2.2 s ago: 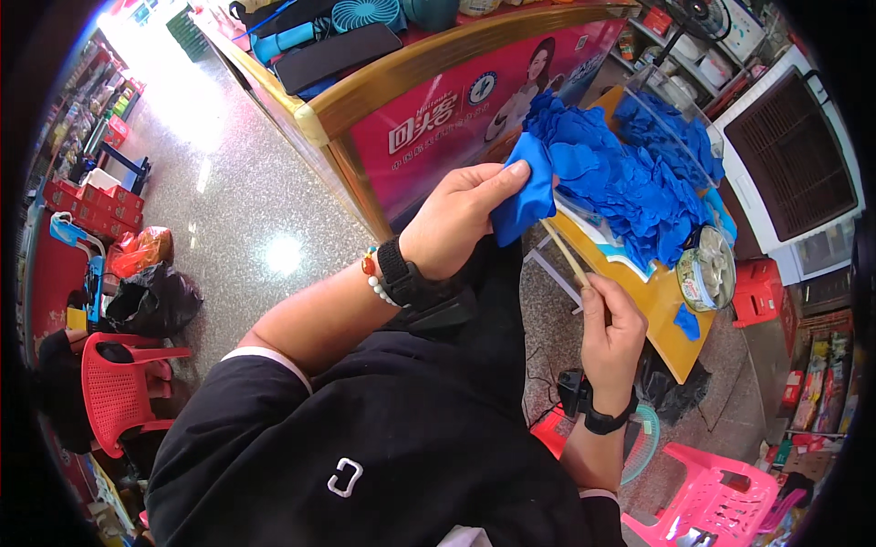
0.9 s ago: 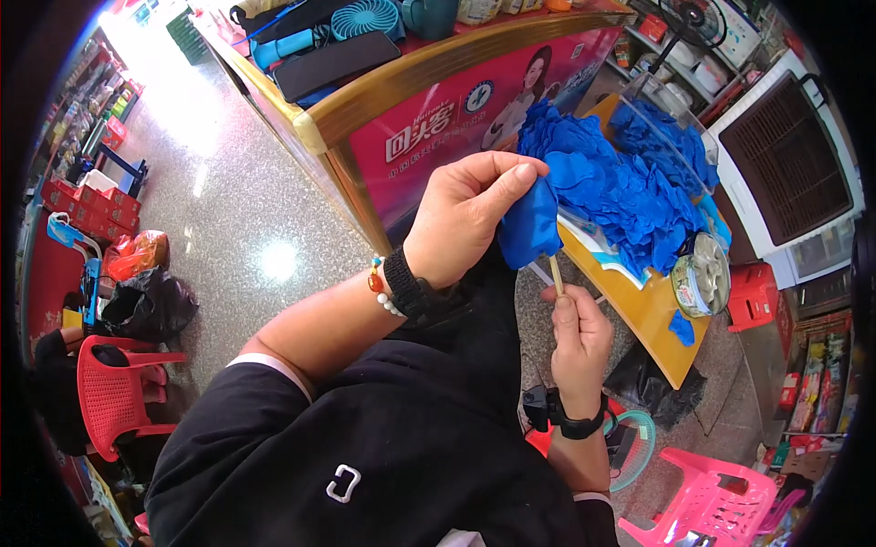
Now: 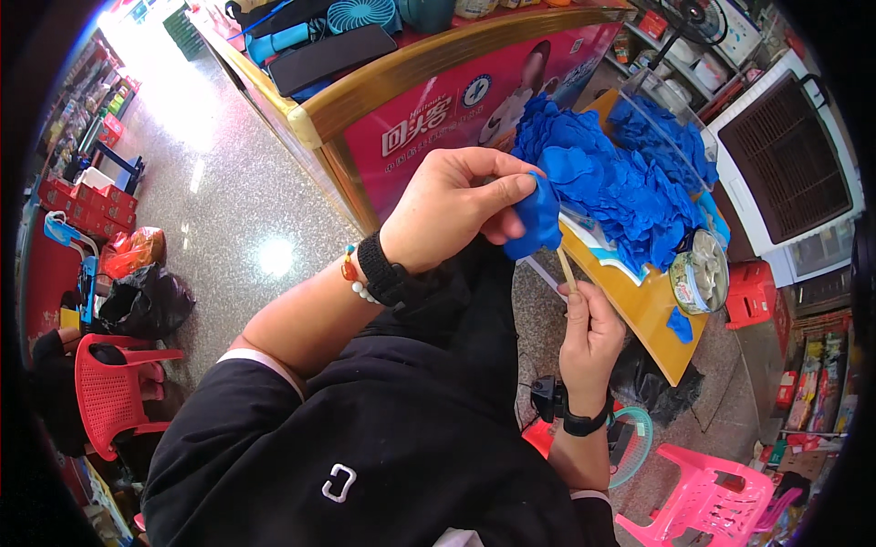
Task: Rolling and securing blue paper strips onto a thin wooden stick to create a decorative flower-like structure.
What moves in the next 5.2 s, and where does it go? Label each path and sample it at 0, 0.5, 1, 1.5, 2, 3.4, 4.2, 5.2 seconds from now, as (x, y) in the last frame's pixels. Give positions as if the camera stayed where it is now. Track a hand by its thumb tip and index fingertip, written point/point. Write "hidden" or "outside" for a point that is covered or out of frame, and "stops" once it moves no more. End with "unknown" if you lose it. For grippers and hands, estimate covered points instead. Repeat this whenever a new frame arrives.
blue fabric piece: (537, 216) (551, 221) (570, 233) (545, 224) (551, 232) (561, 212) (563, 234) (551, 230)
thin wooden stick: (565, 265) (561, 275) (586, 276) (564, 270) (566, 273) (574, 271) (576, 280) (569, 282)
left hand: (531, 184)/(539, 180) (530, 178)/(536, 184) (519, 142)/(547, 149) (550, 205)/(558, 195) (552, 212)/(557, 215) (536, 187)/(554, 179) (572, 225)/(572, 223) (569, 219)/(567, 212)
right hand: (577, 290)/(571, 286) (562, 300)/(547, 305) (590, 294)/(573, 299) (575, 294)/(566, 299) (573, 300)/(556, 305) (575, 300)/(564, 299) (576, 305)/(561, 307) (573, 304)/(559, 308)

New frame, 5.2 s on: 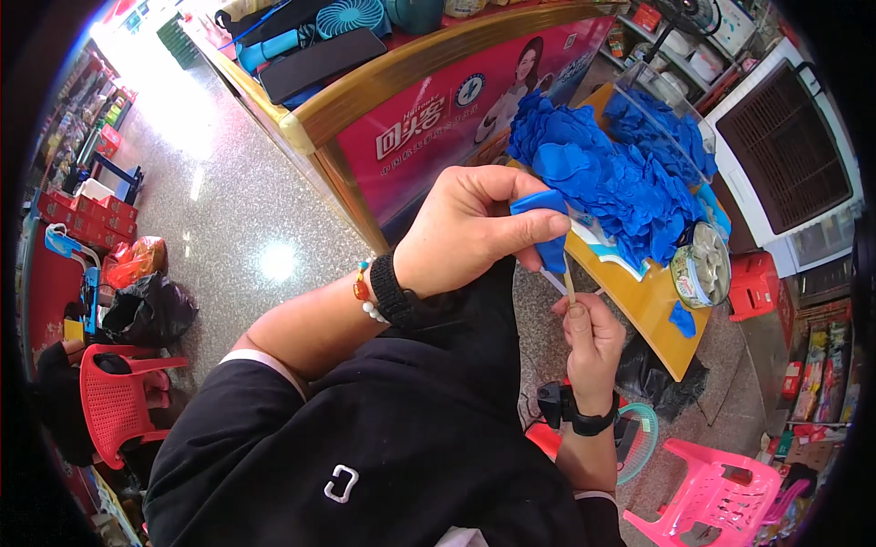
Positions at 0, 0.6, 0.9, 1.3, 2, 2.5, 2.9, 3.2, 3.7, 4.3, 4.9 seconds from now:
blue fabric piece: (546, 230) (541, 233) (547, 235) (546, 233) (545, 243) (540, 217) (560, 236) (541, 234) (533, 242) (538, 253) (539, 250)
left hand: (563, 217)/(562, 210) (560, 220)/(564, 210) (559, 223)/(562, 216) (552, 207)/(563, 201) (561, 232)/(562, 229) (547, 261)/(559, 241) (557, 319)/(574, 300) (537, 210)/(537, 184) (536, 218)/(534, 224) (547, 236)/(544, 243) (546, 237)/(536, 244)

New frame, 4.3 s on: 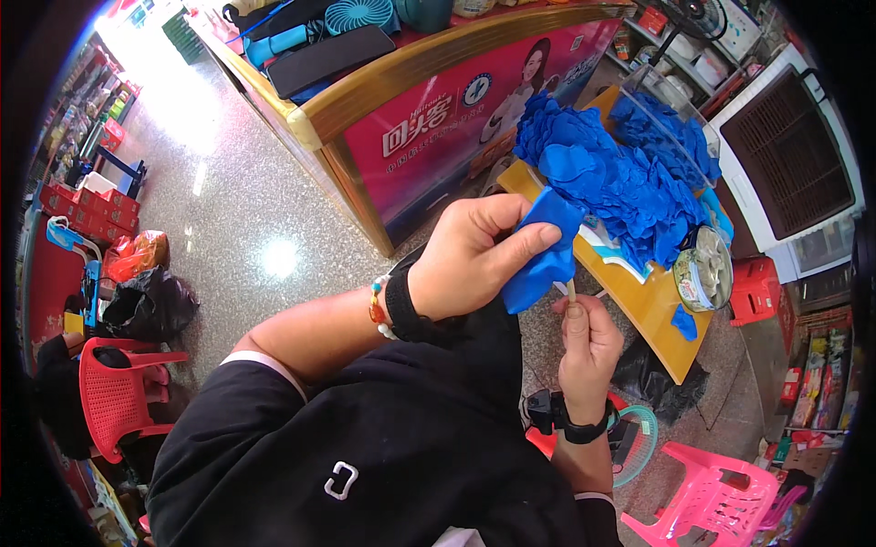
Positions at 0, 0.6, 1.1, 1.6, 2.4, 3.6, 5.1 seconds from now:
blue fabric piece: (545, 253) (546, 251) (538, 253) (549, 264) (537, 271) (556, 264) (562, 237)
left hand: (555, 236)/(552, 243) (554, 237)/(543, 244) (553, 212)/(556, 216) (558, 218)/(577, 233) (552, 228)/(509, 245) (564, 220)/(563, 234) (558, 227)/(563, 231)
right hand: (573, 302)/(558, 302) (578, 299)/(569, 299) (565, 305)/(561, 303) (556, 315)/(539, 320) (561, 308)/(555, 305) (571, 315)/(547, 320) (565, 310)/(544, 328)

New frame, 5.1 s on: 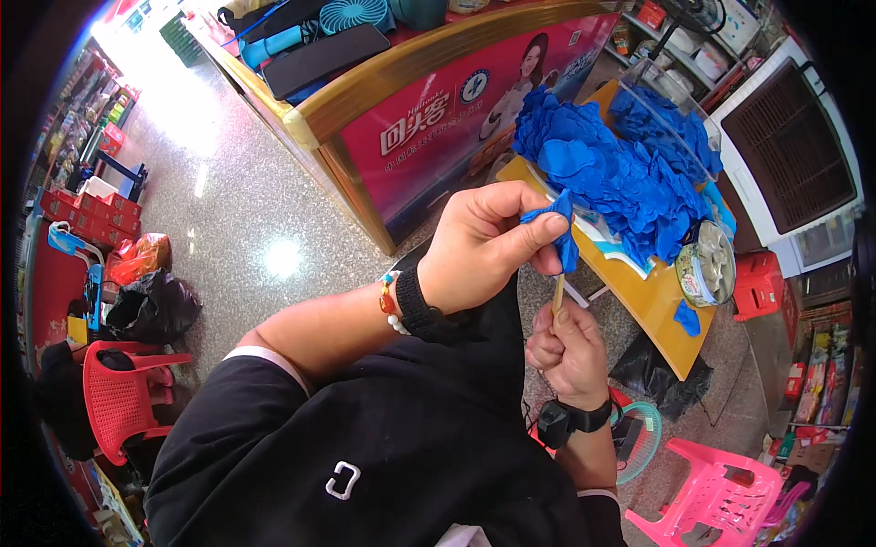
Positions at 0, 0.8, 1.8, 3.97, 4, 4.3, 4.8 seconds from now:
blue fabric piece: (560, 232) (578, 250) (553, 231) (541, 253) (541, 253) (547, 246) (551, 226)
thin wooden stick: (558, 291) (579, 303) (573, 278) (569, 287) (569, 287) (565, 298) (569, 273)
left hand: (555, 223)/(561, 227) (574, 241)/(581, 252) (551, 206)/(568, 198) (569, 244)/(564, 240) (567, 245)/(562, 241) (579, 246)/(574, 241) (542, 209)/(555, 219)
right hand: (564, 306)/(544, 325) (585, 310)/(562, 310) (573, 297)/(567, 292) (573, 308)/(567, 303) (576, 309)/(571, 304) (564, 305)/(559, 300) (576, 298)/(574, 292)

